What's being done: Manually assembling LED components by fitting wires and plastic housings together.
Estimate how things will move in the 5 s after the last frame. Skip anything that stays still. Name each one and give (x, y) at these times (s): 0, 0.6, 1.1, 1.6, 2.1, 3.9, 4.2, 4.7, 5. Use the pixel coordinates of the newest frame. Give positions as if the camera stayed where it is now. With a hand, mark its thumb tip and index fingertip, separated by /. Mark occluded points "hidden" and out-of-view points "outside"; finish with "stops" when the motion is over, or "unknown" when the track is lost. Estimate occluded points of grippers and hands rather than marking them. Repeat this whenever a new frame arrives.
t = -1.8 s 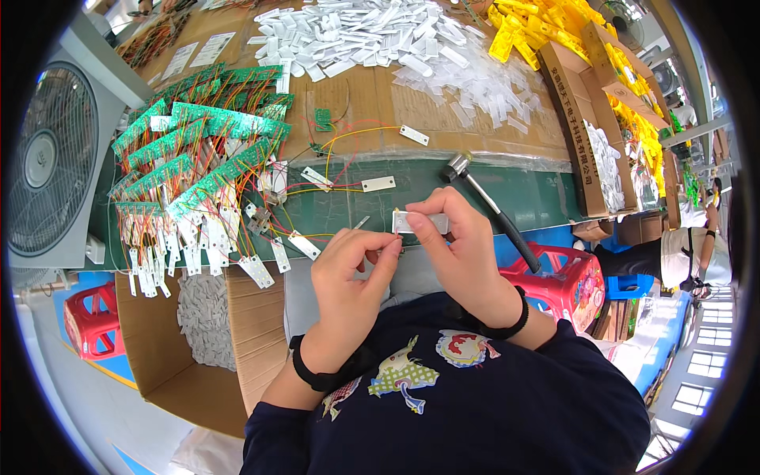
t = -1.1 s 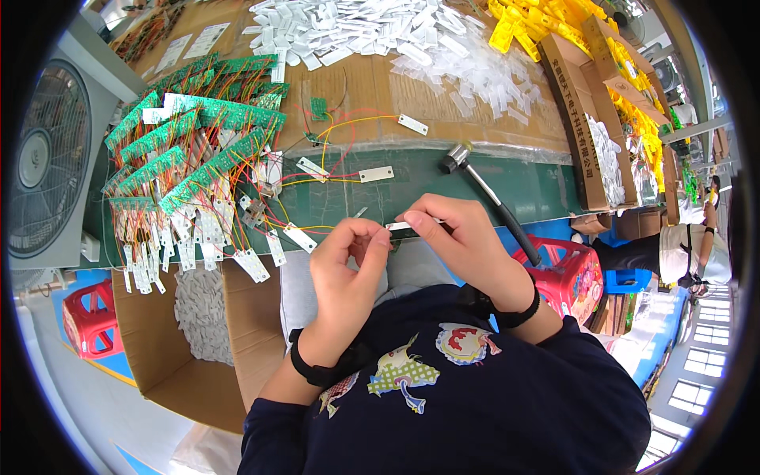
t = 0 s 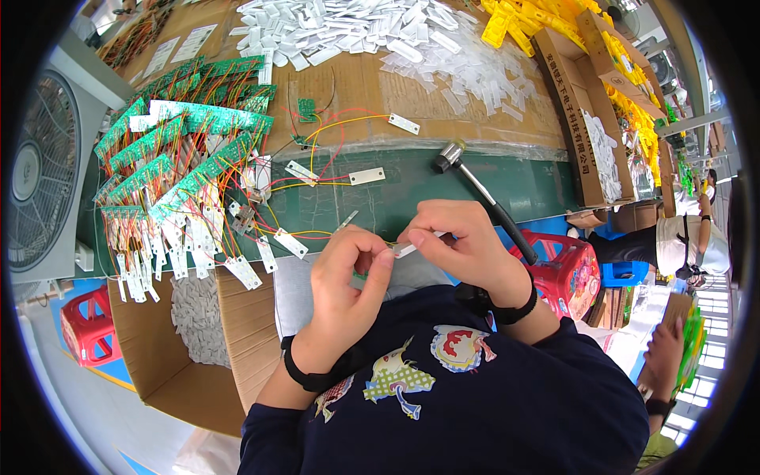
wired LED module in white housing: (414, 245) (409, 234) (407, 241) (406, 243) (397, 261) (585, 138) (544, 163) stops
white LED board with wires: (404, 123) (404, 123) (404, 123) (404, 123) (404, 123) (404, 123) (404, 123) (402, 125) (441, 90)
left hand: (388, 250)/(380, 254) (387, 257)/(379, 259) (384, 258)/(380, 262) (385, 261)/(378, 268) (377, 268)/(371, 272) (316, 244)/(320, 233) (303, 236)/(314, 227) (316, 250)/(315, 236) (268, 222)/(266, 204)
right hand: (414, 236)/(409, 240) (410, 236)/(403, 224) (399, 258)/(396, 227) (395, 258)/(394, 231) (389, 278)/(381, 256) (574, 139)/(576, 130) (550, 168)/(563, 153) (400, 124)/(403, 109) (418, 94)/(419, 85)

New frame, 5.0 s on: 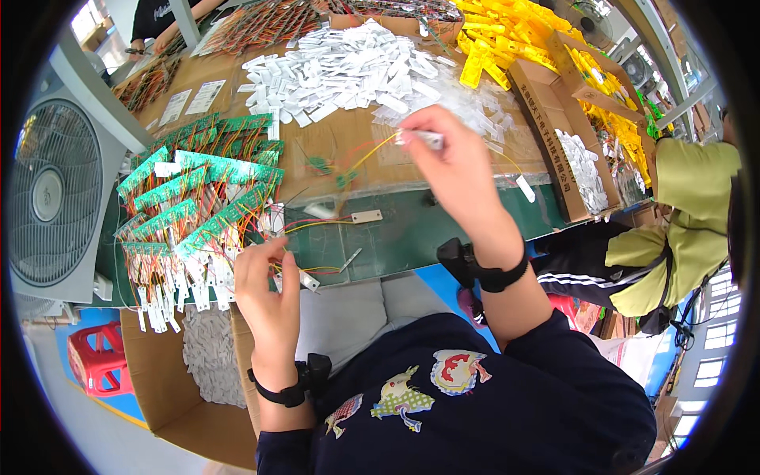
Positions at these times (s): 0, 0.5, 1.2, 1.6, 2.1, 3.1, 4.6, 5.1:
white LED board with wires: (420, 139) (496, 65) (424, 181) stops
white LED board with wires: (350, 260) (350, 260) (198, 189) (171, 227) (349, 291) (374, 273) (385, 264) (376, 272)
white plastic housing: hidden hidden hidden hidden (360, 269) (375, 271) (387, 264) (378, 271)
left hand: (284, 259)/(282, 243) (301, 277)/(299, 255) (217, 219)/(220, 214) (171, 240)/(198, 240) (331, 290)/(316, 273) (346, 296)/(341, 289) (350, 295)/(350, 289) (352, 290)/(348, 286)
right hand: (403, 144)/(403, 136) (472, 61)/(470, 51) (412, 186)/(414, 178) (397, 102)/(404, 98) (376, 275)/(372, 254) (382, 273)/(380, 263) (393, 264)/(390, 254) (385, 272)/(384, 263)

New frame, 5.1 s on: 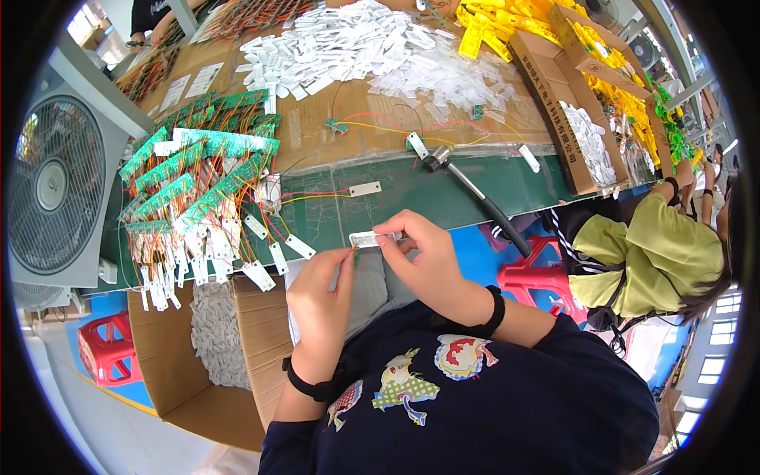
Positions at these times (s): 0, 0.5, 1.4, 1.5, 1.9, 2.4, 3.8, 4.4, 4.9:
white LED board with wires: (372, 239) (371, 246) (395, 242) (401, 231) (414, 218) (444, 207) (379, 226) stops
white plastic housing: (374, 239) (373, 246) (395, 242) (402, 231) (417, 216) (444, 208) (381, 225) stops
left hand: (348, 259)/(344, 254) (350, 264)/(346, 262) (353, 294)/(357, 283) (358, 293)/(364, 289) (307, 280)/(360, 278) (298, 258)/(359, 238) (338, 244)/(337, 233) (358, 247)/(360, 226) (359, 245)/(361, 222)
right hand: (381, 239)/(380, 230) (379, 247)/(380, 241) (401, 236)/(395, 229) (404, 230)/(399, 223) (420, 211)/(414, 204) (450, 203)/(446, 193) (387, 220)/(388, 217) stops

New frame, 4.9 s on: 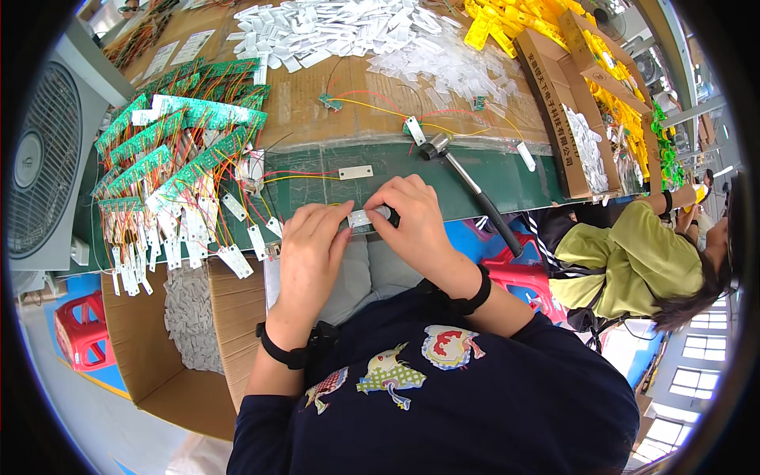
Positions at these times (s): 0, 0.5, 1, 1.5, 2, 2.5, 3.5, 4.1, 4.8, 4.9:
clear plastic cover: hidden hidden hidden hidden (443, 98) (435, 98) (372, 205) (367, 217) stops
black-handled mallet: (469, 183) (469, 183) (469, 183) (469, 183) (469, 183) (469, 183) (469, 183) (469, 183) (468, 205) (452, 239)
left hand: (347, 232)/(350, 207) (353, 234)/(354, 206) (352, 235)/(354, 215) (350, 237)/(352, 215) (352, 236)/(353, 215) (351, 236)/(352, 215) (352, 236)/(343, 193) (352, 237)/(351, 212) (354, 235)/(357, 221) (353, 236)/(356, 220)
right hand: (375, 213)/(377, 210) (375, 213)/(377, 210) (457, 80)/(464, 79) (448, 102)/(454, 99) (442, 103)/(443, 97) (438, 107)/(436, 97) (383, 215)/(378, 200) (372, 224)/(369, 214) (449, 193)/(450, 182) (429, 219)/(425, 199)

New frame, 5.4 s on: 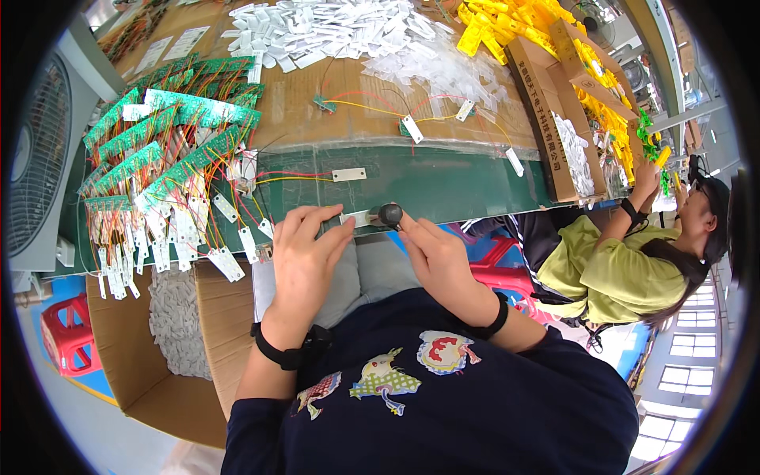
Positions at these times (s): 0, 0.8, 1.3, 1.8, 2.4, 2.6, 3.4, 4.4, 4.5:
white plastic housing: (359, 220) (361, 219) (361, 218) (384, 209) (497, 173) stops
clear plastic cover: (359, 220) (361, 219) (361, 218) (384, 209) (497, 173) stops
black-handled mallet: (433, 252) (452, 252) (444, 212) (436, 189) stops
white LED board with wires: (465, 109) (465, 109) (465, 109) (465, 109) (465, 109) (464, 110) (407, 84) (186, 203) (183, 211)
left hand: (344, 239)/(348, 219) (345, 241)/(334, 194) (345, 242)/(334, 194) (323, 251)/(319, 219) (306, 241)/(305, 221) (310, 243)/(309, 223) (268, 240)/(266, 226) (157, 194)/(169, 202) (151, 208)/(165, 218)
right hand: (406, 237)/(400, 206) (414, 241)/(405, 215) (424, 194)/(417, 169) (391, 221)/(397, 201) (508, 144)/(509, 141) (469, 103)/(474, 105) (380, 106)/(389, 76) (415, 87)/(419, 87) (369, 76)/(372, 75)

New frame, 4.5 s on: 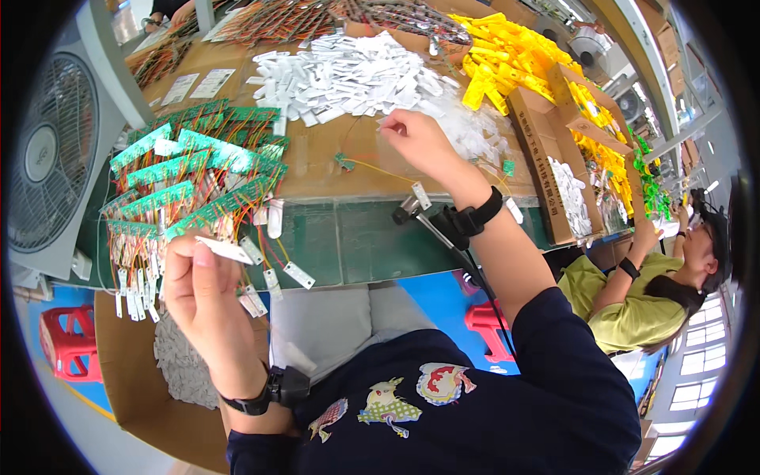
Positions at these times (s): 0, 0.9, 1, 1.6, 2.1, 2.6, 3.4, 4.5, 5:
white LED board with wires: (223, 249) (141, 335) (149, 328) (276, 299) (331, 273) (351, 278) (356, 245) stops
white plastic housing: hidden hidden hidden (334, 106) (332, 266) (352, 277) (355, 246) (356, 250) (360, 249)
left hand: (198, 245)/(210, 255) (138, 326)/(149, 321) (141, 324)/(155, 320) (263, 300)/(257, 303) (329, 279)/(316, 296) (338, 280)/(320, 301) (300, 231)/(296, 227) (337, 271)/(340, 252) (336, 272)/(340, 254)
right hand: (385, 133)/(387, 131) (303, 336)/(289, 326) (308, 237)/(298, 230) (318, 111)/(325, 107) (341, 252)/(334, 252) (357, 280)/(344, 276) (359, 245)/(357, 242) (366, 236)/(368, 229) (423, 135)/(424, 128)

